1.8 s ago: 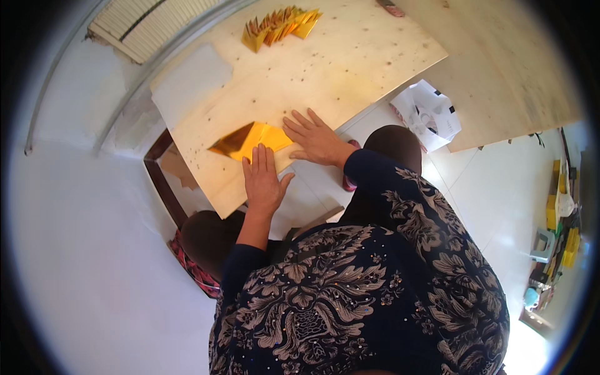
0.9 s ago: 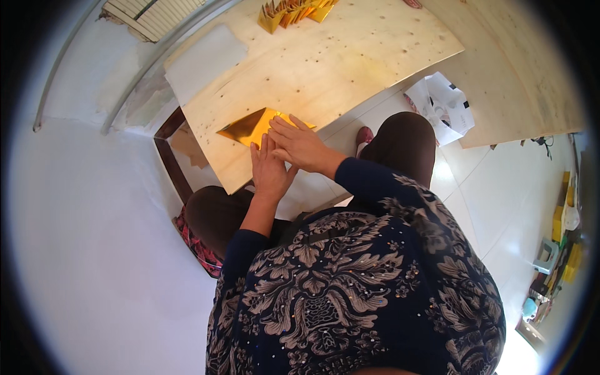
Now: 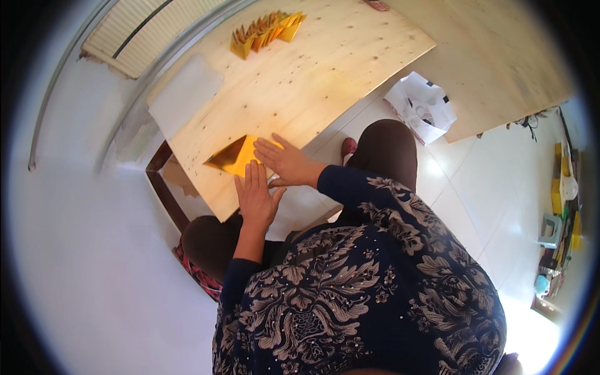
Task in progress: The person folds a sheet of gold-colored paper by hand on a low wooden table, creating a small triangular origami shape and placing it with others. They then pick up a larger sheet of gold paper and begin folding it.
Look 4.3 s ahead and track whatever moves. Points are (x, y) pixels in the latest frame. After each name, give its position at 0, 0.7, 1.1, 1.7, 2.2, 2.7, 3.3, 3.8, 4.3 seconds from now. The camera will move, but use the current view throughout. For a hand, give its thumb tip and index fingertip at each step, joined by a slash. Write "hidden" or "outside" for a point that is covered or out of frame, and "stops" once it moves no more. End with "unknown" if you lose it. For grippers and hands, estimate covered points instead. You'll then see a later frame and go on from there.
gold foil paper sheet: (240, 156) (251, 156) (257, 168) (271, 161) (253, 129) (257, 159) (270, 151) (263, 159) (262, 161)
left hand: (283, 188)/(260, 164) (289, 187)/(264, 166) (290, 197)/(273, 176) (252, 162)/(254, 157) (223, 142)/(220, 141) (253, 179)/(252, 174) (276, 158)/(262, 138) (267, 166)/(252, 145) unknown
right hand: (271, 185)/(257, 153) (309, 150)/(319, 137) (291, 164)/(294, 161) (307, 146)/(304, 142) (292, 114)/(292, 110) (290, 143)/(285, 140) (282, 148)/(278, 142) (261, 169)/(260, 140) (279, 152)/(281, 124)

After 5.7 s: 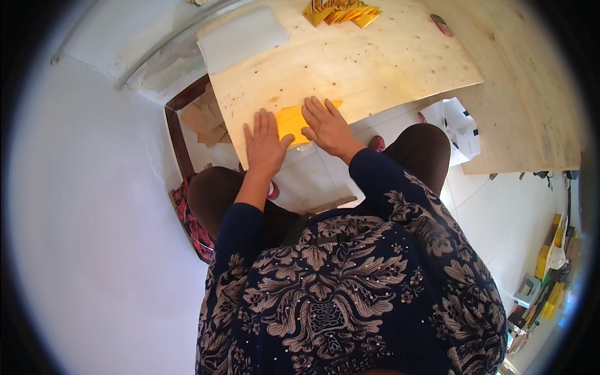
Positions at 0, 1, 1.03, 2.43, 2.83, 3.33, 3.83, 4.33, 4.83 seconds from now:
gold foil paper sheet: (291, 124) (305, 121) (304, 120) (305, 119) (301, 120) (299, 123) (299, 128) (299, 119) (294, 122)
left hand: (291, 136)/(269, 113) (300, 147)/(294, 112) (299, 148)/(293, 113) (309, 146)/(292, 107) (293, 157)/(278, 116) (297, 151)/(292, 119) (289, 151)/(289, 125) (287, 125)/(279, 125) (278, 121)/(271, 124)
right hand: (304, 130)/(304, 107) (433, 83)/(448, 78) (419, 86)/(434, 76) (323, 115)/(326, 92) (329, 119)/(331, 98) (311, 124)/(308, 108) (317, 148)/(313, 124) (308, 123)/(316, 122) (308, 119)/(320, 124)

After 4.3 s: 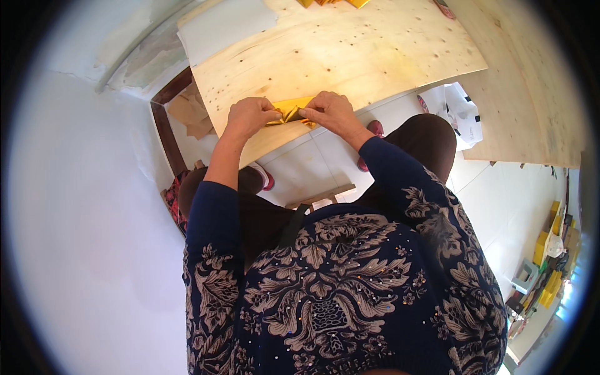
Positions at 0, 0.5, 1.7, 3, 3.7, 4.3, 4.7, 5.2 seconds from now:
gold foil paper sheet: (292, 110) (286, 113) (293, 108) (272, 109) (296, 109) (290, 108) (283, 108) (267, 103)
left hand: (279, 117)/(269, 117) (269, 113)/(261, 116) (293, 122)/(285, 105) (295, 132)/(283, 105) (297, 135)/(286, 108) (295, 123)/(287, 101) (281, 121)/(263, 101) (289, 115)/(280, 96)
right hand: (301, 113)/(309, 111) (301, 109)/(314, 113) (301, 109)/(312, 108) (285, 131)/(281, 102) (309, 142)/(313, 116) (301, 119)/(297, 98) (303, 121)/(299, 100) (287, 119)/(288, 98)

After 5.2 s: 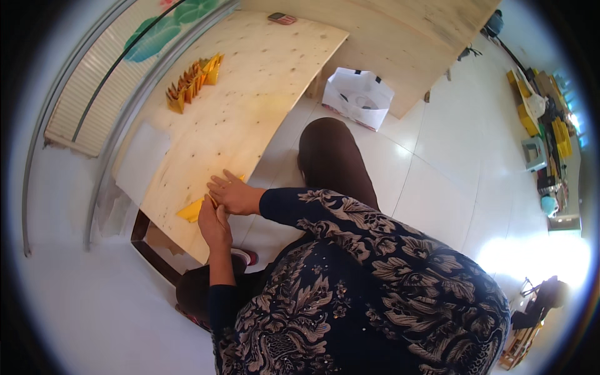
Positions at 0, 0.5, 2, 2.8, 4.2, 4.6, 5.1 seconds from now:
gold foil paper sheet: (199, 206) (221, 198) (202, 204) stops
left hand: (217, 205)/(203, 196) (241, 211)/(210, 194) (220, 227)/(204, 210) (224, 227)/(217, 217) (215, 229)/(213, 226) (218, 226)/(215, 222) (218, 224)/(216, 222)
right hand: (220, 208)/(212, 192) (253, 159)/(258, 160) (229, 221)/(218, 216) (232, 219)/(218, 216) (226, 217)/(219, 216) (227, 214)/(218, 214) (227, 213)/(222, 211)

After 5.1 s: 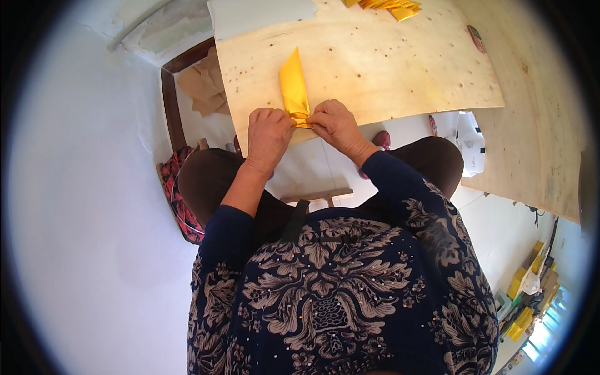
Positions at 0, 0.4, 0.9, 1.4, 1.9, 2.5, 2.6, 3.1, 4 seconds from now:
left hand: (292, 129)/(293, 124) (292, 128)/(293, 123) (287, 132)/(284, 122) (288, 131)/(285, 126) (286, 155)/(288, 141) (312, 158)/(305, 132) (312, 157)/(303, 131) (306, 150)/(298, 125) (311, 146)/(307, 120)
right hand: (312, 128)/(311, 121) (308, 129)/(306, 122) (309, 127)/(305, 120) (301, 127)/(303, 121) (297, 120)/(306, 115) (297, 117)/(307, 111) (297, 117)/(307, 111) (298, 115)/(306, 110) (301, 101)/(309, 99)

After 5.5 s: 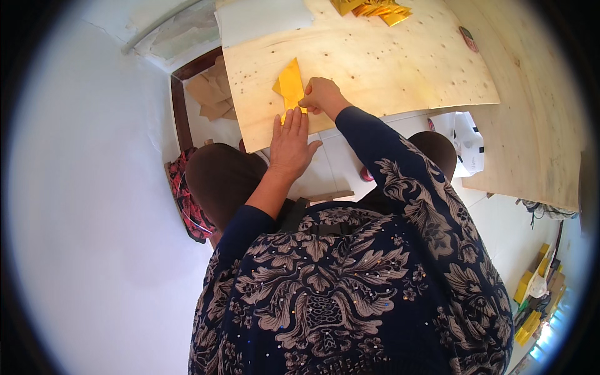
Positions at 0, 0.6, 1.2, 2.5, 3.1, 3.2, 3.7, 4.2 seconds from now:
gold foil paper sheet: (292, 90) (292, 89) (303, 108) (374, 75) (378, 86) (386, 86) (388, 84) (349, 114)
left hand: (317, 142)/(303, 113) (318, 149)/(305, 114) (314, 156)/(299, 129) (363, 103)/(357, 105) (364, 118)/(357, 114) (365, 119)/(357, 113) (348, 109)/(346, 118) (323, 117)/(330, 61)
right hand: (300, 104)/(307, 97) (302, 101)/(309, 97) (311, 127)/(303, 134) (412, 94)/(385, 84) (380, 103)/(376, 103) (384, 99)/(381, 99) (387, 98)/(385, 98) (369, 106)/(374, 97)

